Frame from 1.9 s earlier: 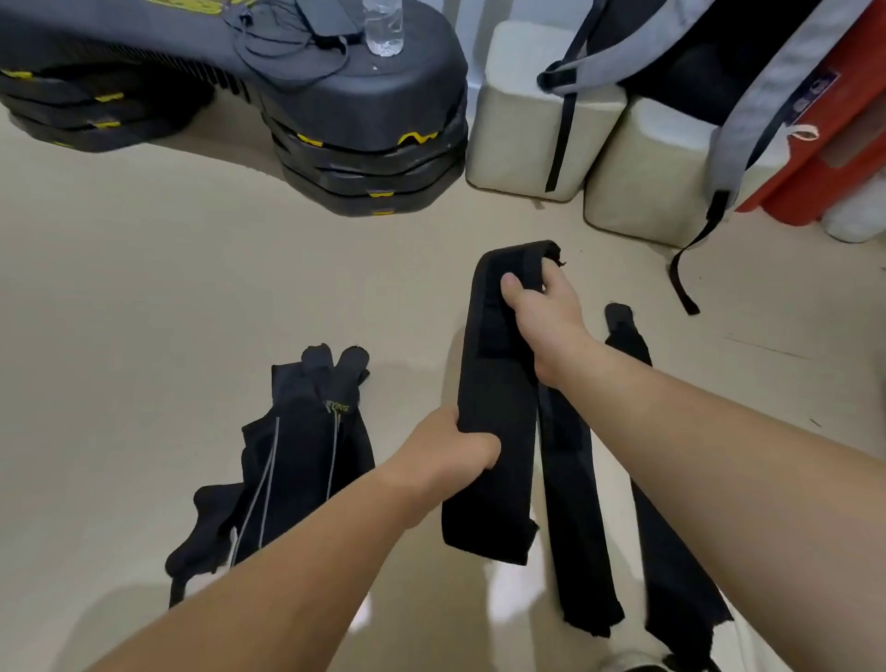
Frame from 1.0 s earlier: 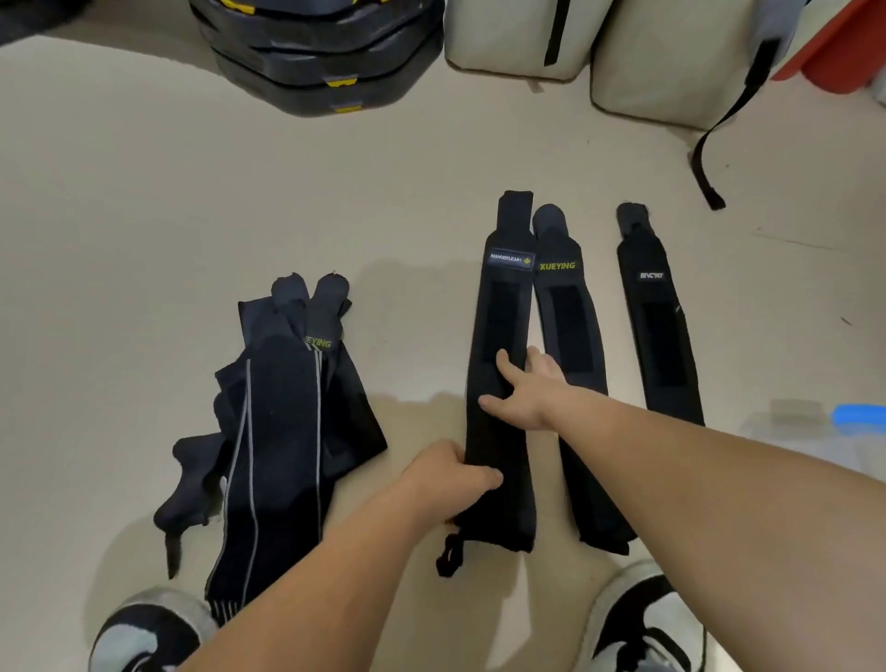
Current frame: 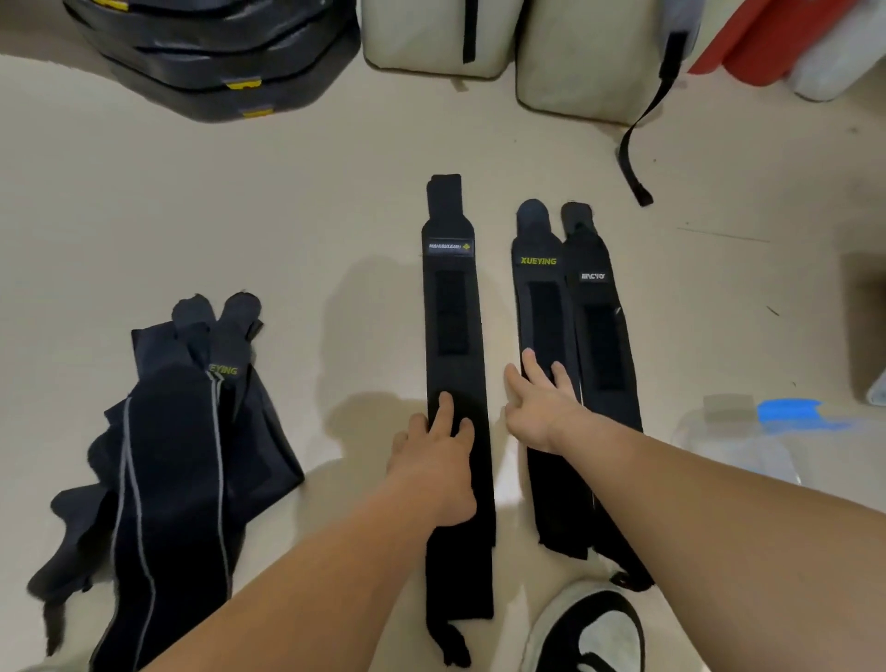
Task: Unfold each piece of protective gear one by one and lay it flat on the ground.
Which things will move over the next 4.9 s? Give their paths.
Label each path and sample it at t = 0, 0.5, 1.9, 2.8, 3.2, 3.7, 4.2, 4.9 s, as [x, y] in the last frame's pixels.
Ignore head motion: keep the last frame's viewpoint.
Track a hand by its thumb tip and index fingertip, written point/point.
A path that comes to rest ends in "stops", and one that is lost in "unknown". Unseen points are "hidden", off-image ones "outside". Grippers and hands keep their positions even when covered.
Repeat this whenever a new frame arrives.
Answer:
black wrist wrap with white and yellow label: [455, 395] [491, 403] [492, 475] stops
black wrist wrap with yellow logo and rounded tab: [550, 381] [579, 625] stops
black wrist wrap with grey edge stripes: [173, 506] [173, 506] [157, 534] outside hidden hidden hidden hidden
left hand: [460, 486]/[468, 414] [459, 440]/[471, 407] [142, 442]/[150, 428] outside unknown
right hand: [512, 403]/[508, 362] [473, 385]/[478, 361] [189, 421]/[201, 420] outside unknown

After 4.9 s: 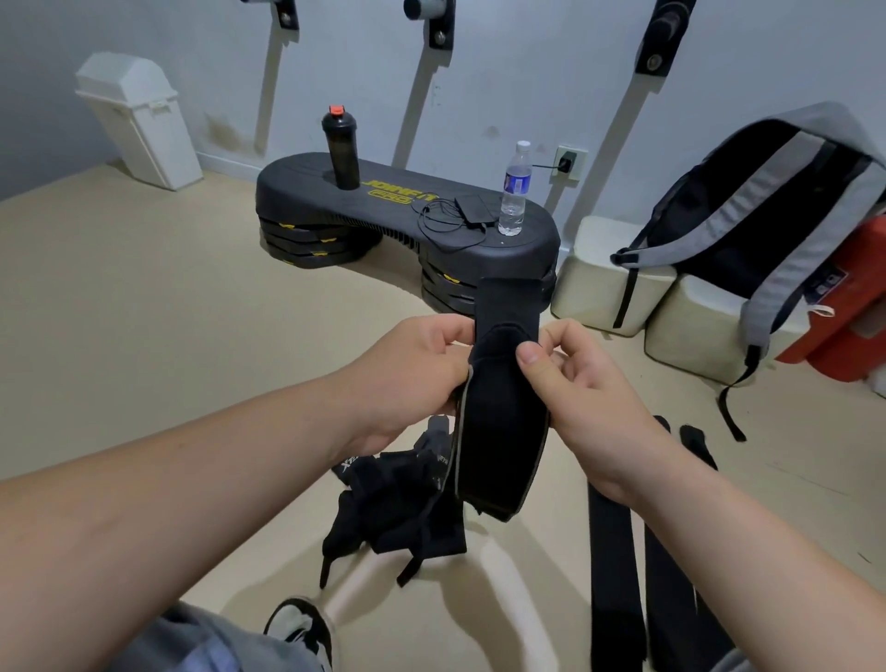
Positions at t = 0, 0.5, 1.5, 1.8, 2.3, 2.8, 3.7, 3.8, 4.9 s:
black wrist wrap with grey edge stripes: [500, 416] [492, 433] [506, 450] [546, 413] [532, 485] [549, 490] [534, 498] [533, 502] [545, 485]
left hand: [484, 369]/[509, 365] [491, 353]/[511, 358] [523, 356]/[527, 354] [560, 381]/[572, 372] [569, 446]/[576, 440] [554, 517]/[557, 509] [518, 564]/[497, 537] [508, 570]/[495, 543] [361, 465]/[355, 468]
right hand: [520, 346]/[534, 366] [521, 347]/[526, 354] [528, 343]/[497, 355] [583, 331]/[567, 325] [568, 375]/[566, 356] [570, 458]/[565, 414] [520, 522]/[515, 511] [512, 546]/[506, 530] [413, 511]/[410, 492]

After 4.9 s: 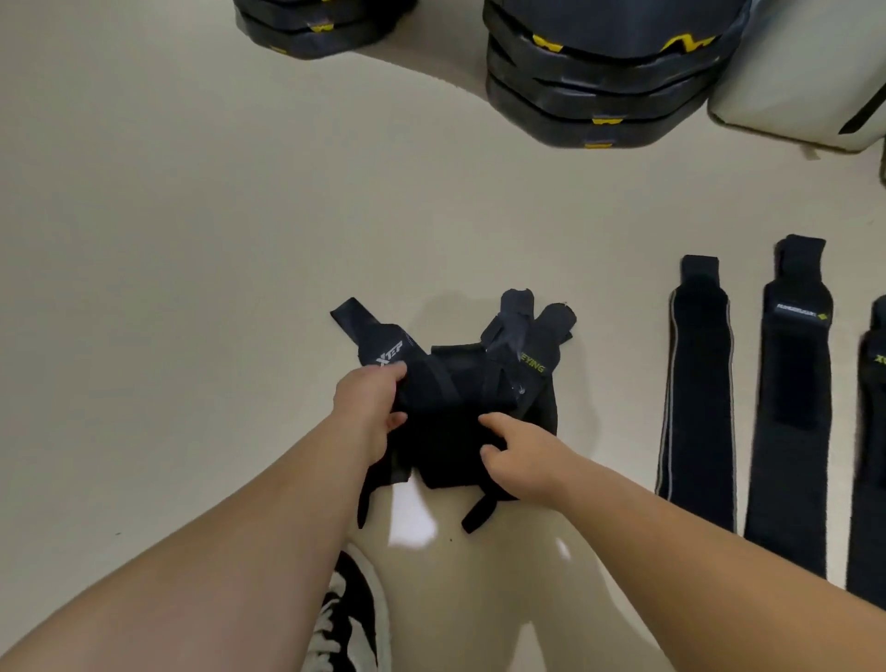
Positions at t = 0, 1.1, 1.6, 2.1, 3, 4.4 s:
black XTEP wrist wraps: [422, 402] [561, 446] [526, 441] [508, 437] hidden hidden
left hand: [404, 368]/[396, 371] [453, 395]/[434, 381] [494, 400]/[474, 393] [394, 275]/[435, 240] unknown
right hand: [486, 444]/[479, 409] [574, 421]/[564, 407] [590, 403]/[561, 396] [598, 351]/[569, 363] unknown

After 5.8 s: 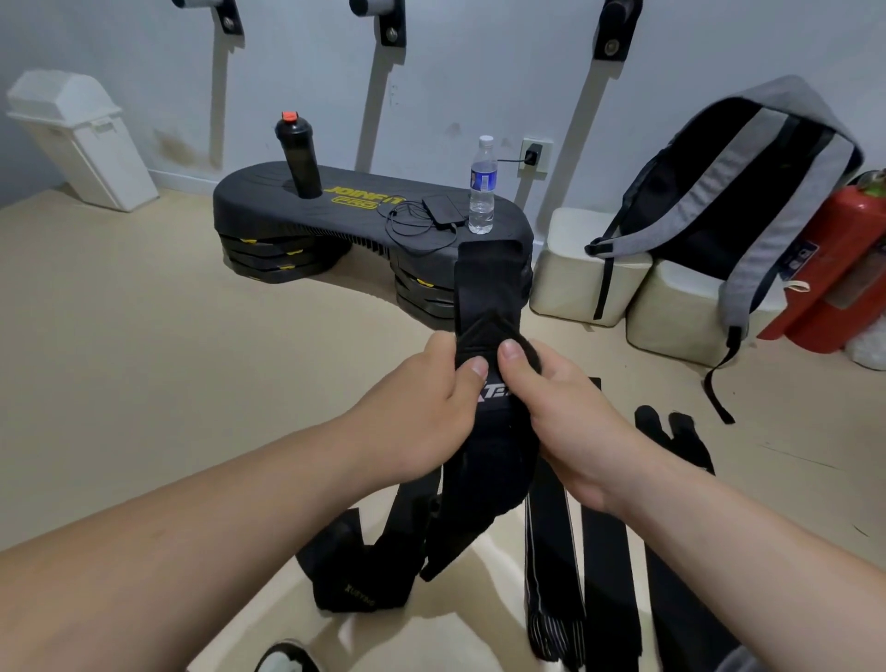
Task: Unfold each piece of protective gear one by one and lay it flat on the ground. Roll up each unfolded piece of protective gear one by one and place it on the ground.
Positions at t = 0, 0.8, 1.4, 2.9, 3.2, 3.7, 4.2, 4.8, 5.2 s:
black XTEP wrist wraps: [487, 430] [530, 472] [527, 487] [463, 476] [458, 497] [464, 492] [451, 488] stops
black XUEYING wrist wraps with grey trim: [367, 565] [367, 565] [367, 565] [367, 565] [367, 565] [349, 550] [340, 545] [380, 551] [376, 557]
left hand: [481, 351]/[463, 382] [504, 373]/[508, 390] [530, 473]/[509, 461] [465, 545]/[461, 545] [430, 567]/[433, 564] [407, 552]/[388, 527] [362, 551]/[372, 541] [370, 540]/[385, 518] [384, 578]/[366, 580]
right hand: [500, 341]/[471, 354] [518, 351]/[499, 366] [542, 405]/[563, 366] [460, 524]/[468, 517] [462, 561]/[478, 539] [460, 548]/[467, 548] [433, 537]/[439, 545] [409, 506]/[408, 527] [404, 511]/[404, 539]

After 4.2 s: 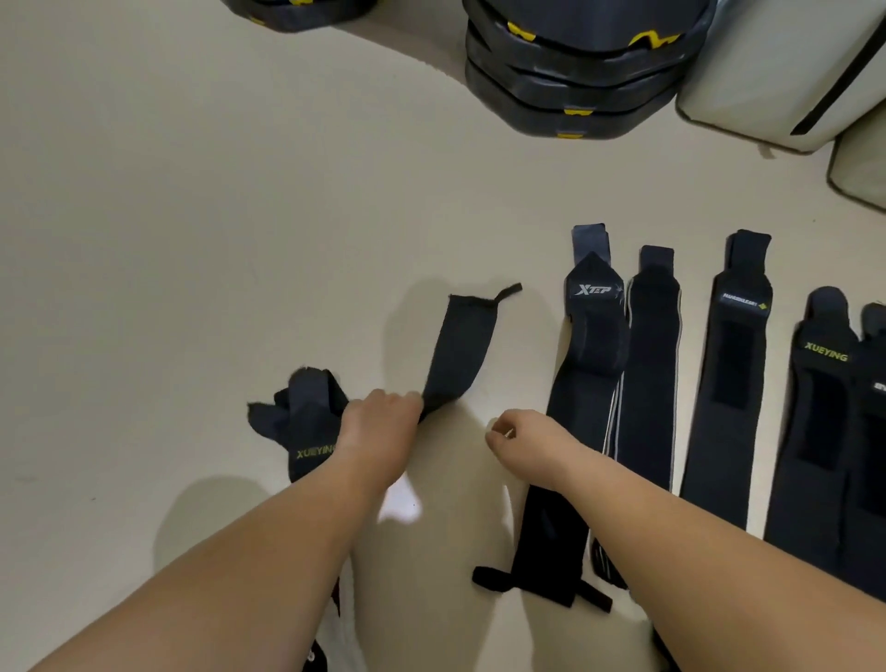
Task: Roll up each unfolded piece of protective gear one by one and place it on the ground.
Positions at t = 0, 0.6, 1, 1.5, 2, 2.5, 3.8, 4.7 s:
black XUEYING wrist wraps with grey trim: [367, 409] [417, 428] [412, 430] [437, 385] [476, 302] outside hidden outside
left hand: [392, 427]/[407, 415] [404, 421]/[426, 396] [420, 460]/[396, 456] [408, 375]/[412, 370] [468, 180]/[451, 196] unknown
right hand: [490, 428]/[494, 434] [461, 387]/[456, 410] [454, 392]/[449, 423] [488, 350]/[472, 359] [598, 243]/[566, 189] unknown

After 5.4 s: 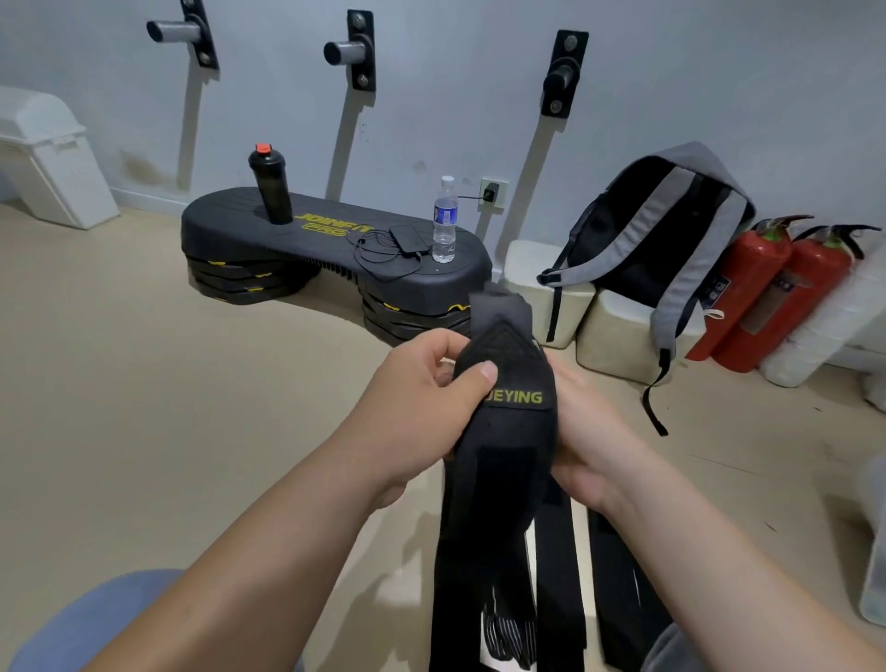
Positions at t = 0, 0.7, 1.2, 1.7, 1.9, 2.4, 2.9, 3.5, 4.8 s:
black XUEYING wrist wraps with grey trim: [498, 436] [495, 427] [490, 435] [496, 441] [500, 445] [530, 415] [519, 460] [471, 402] [497, 433]
left hand: [485, 368]/[492, 371] [474, 357]/[478, 359] [478, 365]/[483, 343] [479, 368]/[483, 383] [487, 373]/[492, 376] [506, 392]/[511, 367] [513, 389]/[520, 402] [449, 346]/[460, 343] [483, 387]/[498, 381]
right hand: [505, 353]/[485, 352] [514, 379]/[486, 361] [531, 371]/[497, 361] [525, 357]/[488, 354] [514, 373]/[497, 357] [551, 349]/[528, 345] [544, 349]/[515, 358] [472, 397]/[462, 385] [502, 370]/[482, 382]

